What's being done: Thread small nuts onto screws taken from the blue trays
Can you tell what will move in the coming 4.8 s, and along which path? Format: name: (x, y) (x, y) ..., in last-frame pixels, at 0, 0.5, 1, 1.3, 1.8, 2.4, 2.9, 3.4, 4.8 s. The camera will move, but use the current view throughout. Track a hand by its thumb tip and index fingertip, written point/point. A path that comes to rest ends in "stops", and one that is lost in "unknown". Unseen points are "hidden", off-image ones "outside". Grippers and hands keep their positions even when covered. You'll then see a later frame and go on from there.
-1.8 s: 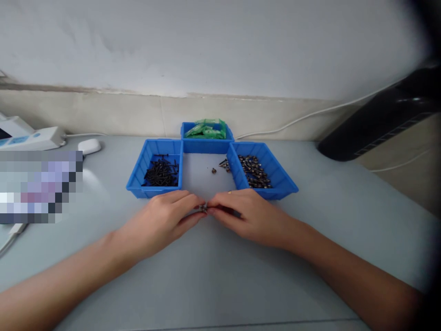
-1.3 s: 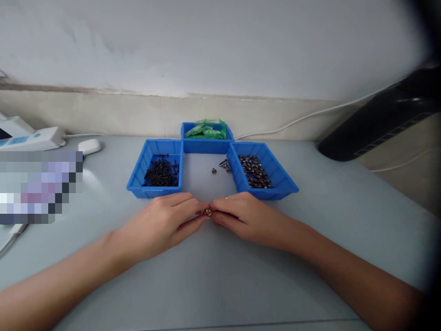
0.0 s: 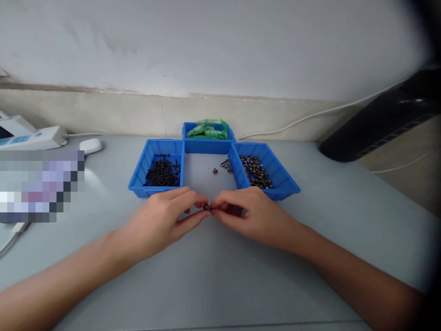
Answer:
small black screw with metal nut: (207, 207) (211, 217) (206, 210) (206, 210) (208, 210) (210, 217) (210, 215) (210, 217) (207, 209)
left hand: (204, 214)/(206, 208) (208, 222)/(212, 218) (205, 214)/(202, 215) (202, 216)/(195, 221) (203, 215)/(193, 225) (208, 221)/(202, 218) (207, 220)/(207, 216) (205, 221)/(202, 226) (206, 215)/(206, 208)
right hand: (217, 213)/(215, 219) (214, 220)/(221, 227) (216, 215)/(220, 222) (215, 213)/(212, 214) (215, 214)/(218, 221) (218, 220)/(217, 228) (215, 221)/(219, 231) (215, 216)/(223, 224) (213, 210)/(213, 220)

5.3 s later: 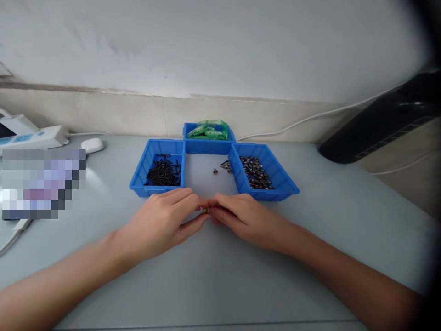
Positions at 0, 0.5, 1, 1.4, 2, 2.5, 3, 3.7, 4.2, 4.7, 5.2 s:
left hand: (204, 215)/(203, 211) (204, 217)/(198, 219) (202, 214)/(202, 213) (204, 212)/(204, 209) (208, 217)/(205, 215) (203, 216)/(198, 218) (203, 216)/(200, 218) (204, 212)/(201, 213) (206, 217)/(208, 211) (201, 217)/(200, 218) (200, 217)/(201, 215)
right hand: (211, 210)/(209, 217) (213, 213)/(211, 215) (216, 210)/(212, 209) (214, 213)/(213, 214) (213, 218)/(216, 220) (223, 211)/(221, 218) (215, 209)/(215, 213) (216, 210)/(213, 215) (215, 215)/(219, 227) (214, 216)/(216, 220) (230, 244)/(229, 238)

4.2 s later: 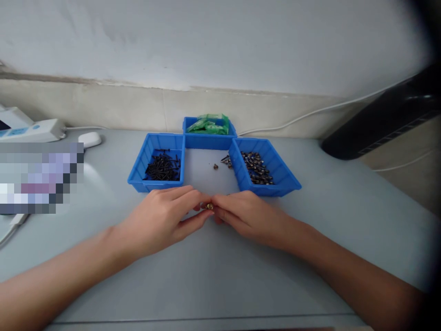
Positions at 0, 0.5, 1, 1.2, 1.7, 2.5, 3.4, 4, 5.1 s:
left hand: (206, 212)/(208, 206) (201, 212)/(200, 213) (200, 212)/(200, 210) (198, 210)/(193, 214) (199, 211)/(197, 212) (203, 210)/(203, 205) (198, 211)/(193, 214) (199, 211)/(196, 212) (204, 209)/(205, 203)
right hand: (215, 210)/(219, 222) (214, 211)/(215, 215) (231, 239)/(229, 233) (215, 211)/(209, 208) (214, 206)/(214, 209) (214, 207)/(209, 207) (213, 209)/(212, 209) (213, 207)/(211, 208) (214, 209)/(216, 215)

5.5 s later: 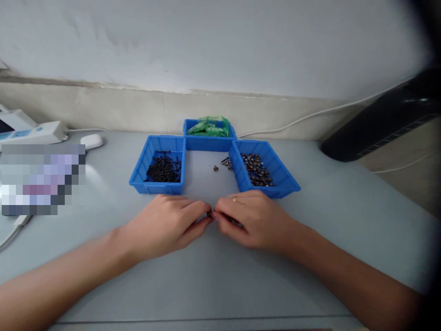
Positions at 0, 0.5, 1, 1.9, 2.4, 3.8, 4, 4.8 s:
small black screw with metal nut: (210, 214) (207, 211) (206, 205) (205, 205) (206, 208) stops
left hand: (205, 220)/(198, 226) (203, 216)/(197, 219) (203, 210)/(199, 209) (200, 210)/(198, 210) (199, 215)/(194, 220) (205, 212)/(207, 207) (205, 214)/(206, 209) (203, 215)/(203, 212)
right hand: (218, 215)/(226, 223) (217, 213)/(217, 214) (217, 208)/(215, 208) (214, 208)/(213, 208) (217, 207)/(213, 211) (213, 209)/(215, 217) stops

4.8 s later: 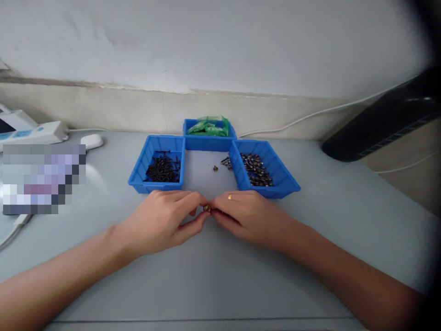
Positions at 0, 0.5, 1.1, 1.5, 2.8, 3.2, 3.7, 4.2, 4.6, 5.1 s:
left hand: (202, 215)/(202, 212) (203, 214)/(200, 213) (202, 211)/(195, 214) (203, 214)/(193, 221) (201, 212)/(200, 208) (205, 211)/(202, 211) (202, 209)/(200, 211) (201, 212)/(197, 220) (200, 207)/(201, 207) (199, 210)/(200, 219)

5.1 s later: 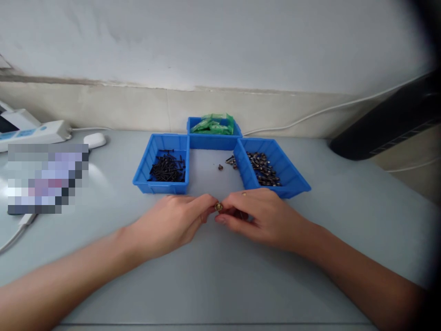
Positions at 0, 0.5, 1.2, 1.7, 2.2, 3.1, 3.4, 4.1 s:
small black screw with metal nut: (219, 207) (217, 206) (214, 204) (209, 207) (211, 210) (216, 213) (212, 209) (213, 214)
left hand: (205, 211)/(206, 220) (209, 209)/(210, 209) (211, 211)/(216, 204) (207, 212)/(210, 208) (208, 214)/(208, 213) (214, 220)/(212, 213) (208, 214)/(206, 212) (210, 217)/(204, 221)

